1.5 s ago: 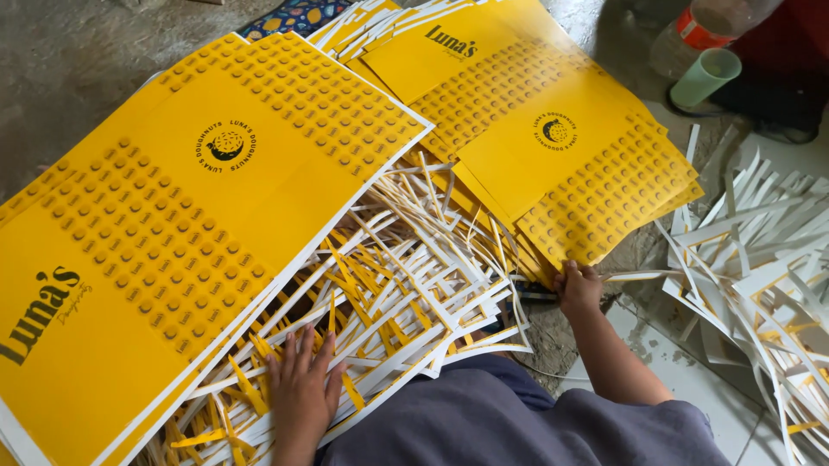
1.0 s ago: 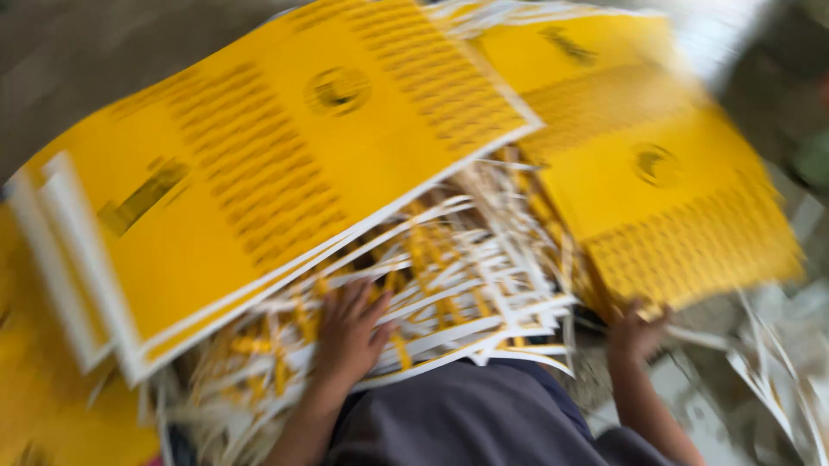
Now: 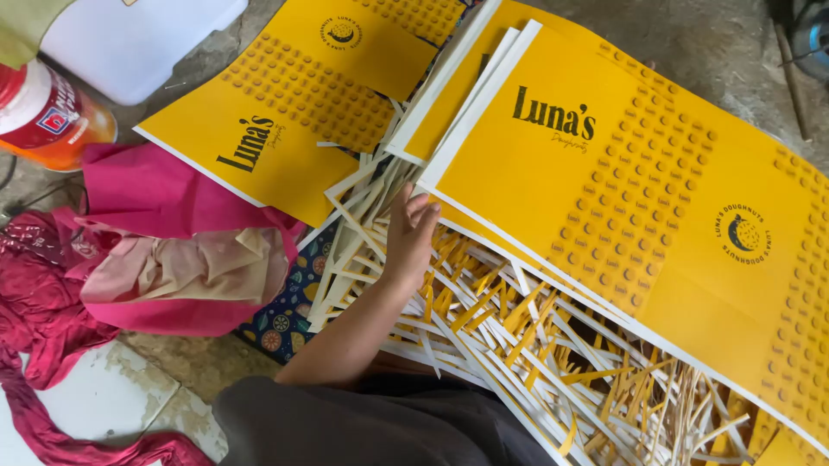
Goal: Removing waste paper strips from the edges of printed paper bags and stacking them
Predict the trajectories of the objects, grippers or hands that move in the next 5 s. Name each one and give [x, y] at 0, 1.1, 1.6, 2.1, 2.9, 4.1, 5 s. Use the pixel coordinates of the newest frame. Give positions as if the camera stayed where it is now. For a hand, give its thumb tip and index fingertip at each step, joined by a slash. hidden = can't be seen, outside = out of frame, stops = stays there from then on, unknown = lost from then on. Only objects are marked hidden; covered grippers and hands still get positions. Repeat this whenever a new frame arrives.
yellow Luna's printed paper bag sheet: [674, 214] [631, 148] [643, 187] [671, 204] [683, 207] [697, 227] [738, 237]
long white waste strip with yellow tabs: hidden hidden hidden hidden [478, 252] [504, 304] [510, 292]
left hand: [437, 201]/[407, 184] [503, 302]/[510, 284] [480, 247]/[476, 247] [509, 274]/[506, 273] [462, 241]/[463, 251] [509, 287]/[489, 299] [520, 284]/[490, 246]

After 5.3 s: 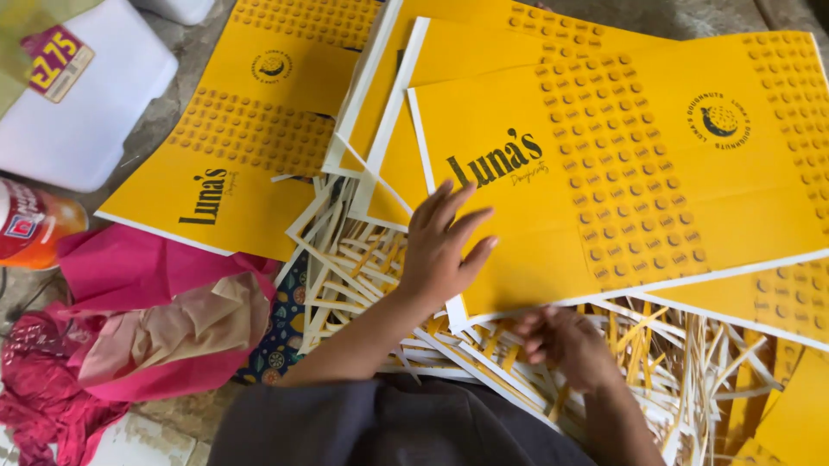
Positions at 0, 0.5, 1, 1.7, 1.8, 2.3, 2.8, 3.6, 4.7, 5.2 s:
yellow Luna's printed paper bag sheet: [654, 166] [647, 163] [651, 177] [633, 205] [635, 205] [636, 209] [599, 220] [594, 221] [588, 209] [552, 190]
long white waste strip with yellow tabs: [499, 315] [551, 300] [555, 306] [549, 337] [553, 317] [572, 318] [544, 334] [546, 334] [568, 369] [559, 344]
left hand: [495, 236]/[491, 209] [536, 194]/[532, 151] [528, 191]/[529, 144] [511, 189]/[518, 148] [512, 188]/[519, 147] [506, 176]/[514, 148] [565, 185]/[570, 146] [610, 219]/[609, 174] [604, 209]/[601, 157] [563, 190]/[566, 144]
right hand: [554, 305]/[528, 317] [537, 301]/[529, 315] [590, 305]/[558, 309] [580, 332]/[568, 340] [600, 333]/[574, 328] [650, 340]/[632, 346] [585, 341]/[571, 358] [574, 352]/[563, 363] [562, 394]/[534, 380] [614, 374]/[590, 369]

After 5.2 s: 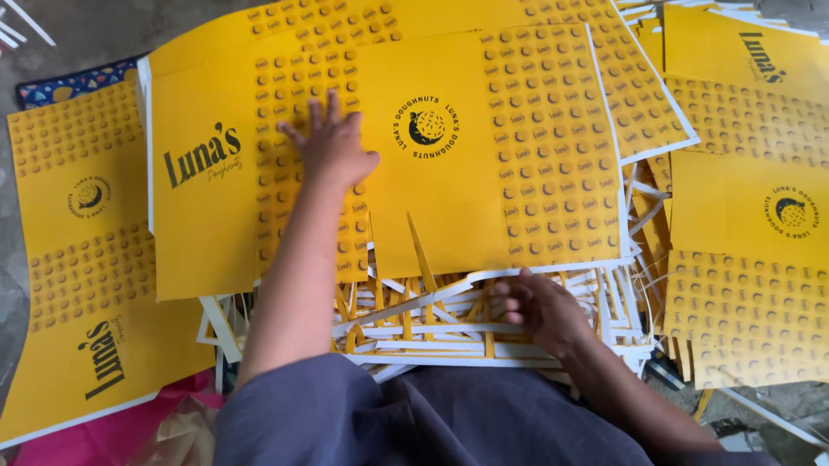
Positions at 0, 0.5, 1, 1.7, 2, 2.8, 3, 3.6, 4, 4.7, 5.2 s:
yellow Luna's printed paper bag sheet: [373, 158] [363, 153] [357, 154] [358, 150] [357, 150] [356, 149] [356, 147] [357, 141] [362, 139] stops
long white waste strip with yellow tabs: [466, 281] [478, 301] [475, 293] [491, 298] [483, 295] [486, 308] [479, 301] [480, 280] [510, 237] stops
thin white waste paper strip: hidden hidden hidden [584, 192] [583, 192] [578, 201] [576, 200] [580, 201] [591, 198] [591, 208] [593, 214]
left hand: [381, 153]/[360, 110] [427, 135]/[396, 97] [411, 145]/[388, 100] [411, 146]/[387, 103] [409, 147]/[388, 104] [410, 147]/[388, 102] [408, 151]/[387, 104] [408, 151]/[390, 104] [410, 160]/[397, 110] [413, 163]/[402, 113] [413, 163]/[404, 113]
right hand: [524, 275]/[507, 282] [512, 288]/[507, 304] [578, 283]/[571, 287] [570, 288]/[574, 301] [568, 293]/[571, 308] [564, 316]/[566, 318] [559, 272]/[554, 272] [572, 257]/[568, 265] [614, 215]/[572, 229] [575, 233]/[576, 255] [573, 239]/[575, 262]

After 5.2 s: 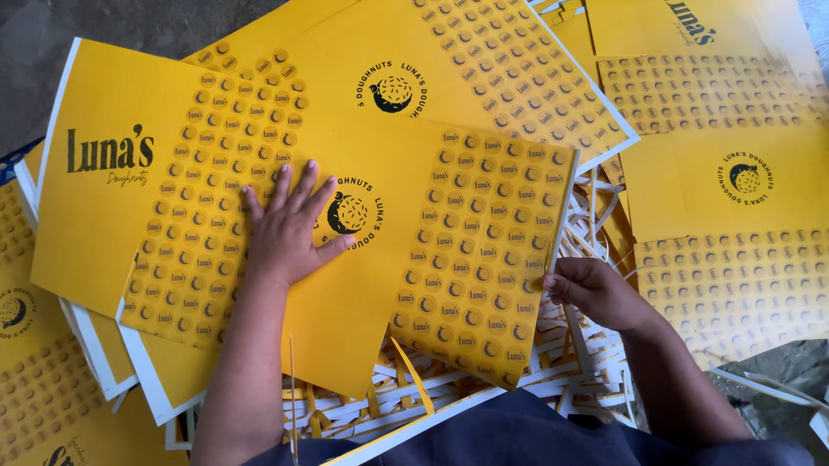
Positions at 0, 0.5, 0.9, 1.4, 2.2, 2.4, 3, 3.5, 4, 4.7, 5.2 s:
yellow Luna's printed paper bag sheet: [295, 217] [297, 215] [294, 210] [293, 211] [301, 214] [295, 220] [295, 199] [321, 194] [589, 111] [699, 134] [703, 154]
thin white waste paper strip: [557, 246] [569, 249] [598, 231] [614, 214] [584, 166] [653, 172] hidden hidden hidden hidden hidden
left hand: [353, 235]/[334, 179] [355, 234]/[335, 176] [352, 238]/[334, 177] [352, 239]/[334, 177] [357, 234]/[336, 178] [352, 221]/[326, 169] [337, 171]/[295, 140] [396, 328]/[403, 264] [295, 420]/[318, 360] [364, 375]/[370, 369] [339, 390]/[315, 357]
right hand: [541, 278]/[548, 300] [573, 266]/[569, 285] [575, 244]/[565, 243] [626, 235]/[618, 241] [600, 154]/[595, 167] [646, 171]/[656, 168] [545, 234]/[549, 222] [612, 219]/[611, 216] [819, 305]/[823, 309] [696, 339]/[692, 343] [675, 298]/[703, 276]

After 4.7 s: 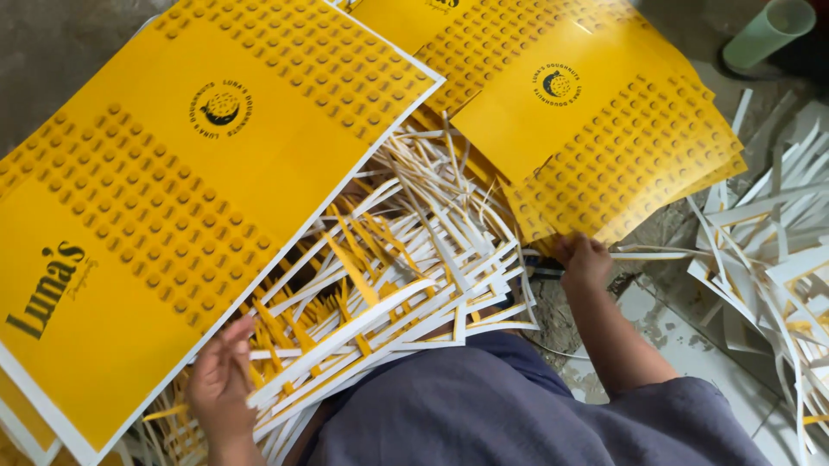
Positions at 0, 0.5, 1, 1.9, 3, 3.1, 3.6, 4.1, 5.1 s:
yellow Luna's printed paper bag sheet: [538, 65] [367, 238] stops
yellow Luna's printed paper bag sheet: [175, 175] [175, 175] [175, 175] [175, 175] [218, 180] [220, 159] [70, 163] [105, 140] [154, 143]
long white waste strip with yellow tabs: hidden hidden hidden hidden hidden hidden [204, 324] [239, 299] [246, 341]
left hand: [246, 349]/[248, 341] [205, 361]/[174, 339] [349, 356]/[313, 308] [229, 400]/[185, 375] [110, 446]/[92, 422] [144, 415]/[120, 403] [173, 391]/[178, 372] [175, 366]/[195, 360] [202, 358]/[225, 356]
right hand: [577, 234]/[574, 239] [532, 203]/[546, 176] [512, 171]/[540, 148] [243, 294]/[211, 277] [274, 264]/[270, 271] [270, 212]/[268, 229] [238, 212]/[220, 212] [216, 284]/[191, 259] [197, 257]/[167, 251]

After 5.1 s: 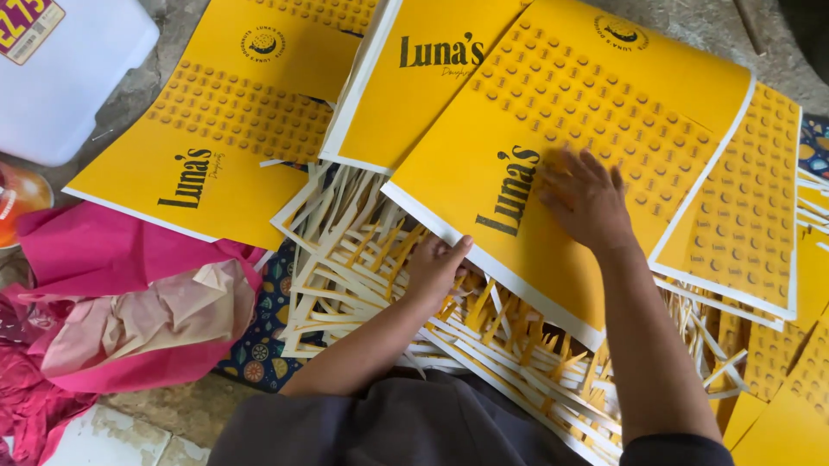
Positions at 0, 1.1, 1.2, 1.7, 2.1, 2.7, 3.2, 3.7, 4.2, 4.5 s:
yellow Luna's printed paper bag sheet: [615, 104] [653, 137] [655, 139] [670, 139] [723, 183] [715, 215] [714, 212] [717, 206] [696, 204] [695, 200]
long white waste strip with yellow tabs: [492, 268] [493, 269] [483, 270] [487, 266] [483, 178] [466, 253] [460, 244] [461, 244] [459, 265] [453, 256]
left hand: [470, 240]/[460, 249] [485, 259]/[478, 269] [479, 261]/[469, 272] [489, 274]/[471, 286] [476, 252]/[454, 222] [484, 273]/[478, 282] [484, 262]/[486, 276] [480, 256]/[485, 262] [483, 276]/[490, 288] [475, 270]/[479, 277]
right hand: [545, 191]/[542, 164] [549, 173]/[558, 153] [550, 171]/[560, 152] [600, 184]/[601, 168] [615, 196]/[644, 177] [601, 238]/[628, 209] [600, 231]/[630, 202] [596, 230]/[627, 200] [590, 227]/[611, 200] [570, 220]/[601, 186]

